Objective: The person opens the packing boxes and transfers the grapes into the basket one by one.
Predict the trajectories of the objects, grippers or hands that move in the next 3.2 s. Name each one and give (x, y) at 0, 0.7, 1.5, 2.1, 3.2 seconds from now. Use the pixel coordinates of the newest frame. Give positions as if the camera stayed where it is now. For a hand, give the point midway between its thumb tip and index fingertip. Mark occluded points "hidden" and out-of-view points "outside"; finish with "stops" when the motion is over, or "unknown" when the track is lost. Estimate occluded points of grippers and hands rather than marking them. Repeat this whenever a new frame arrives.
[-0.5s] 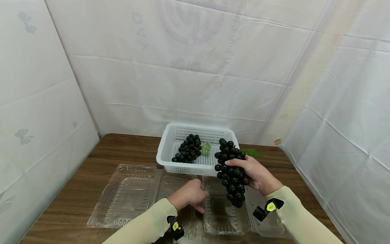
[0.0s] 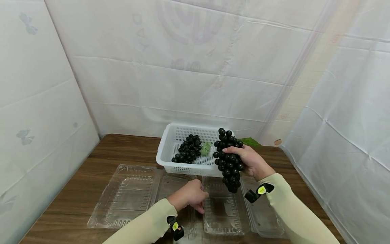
bunch of dark grapes with a green leaf: (229, 158) (226, 143) (220, 138) (215, 145) (211, 152)
right hand: (220, 149) (217, 134) (215, 128) (214, 136) (209, 146)

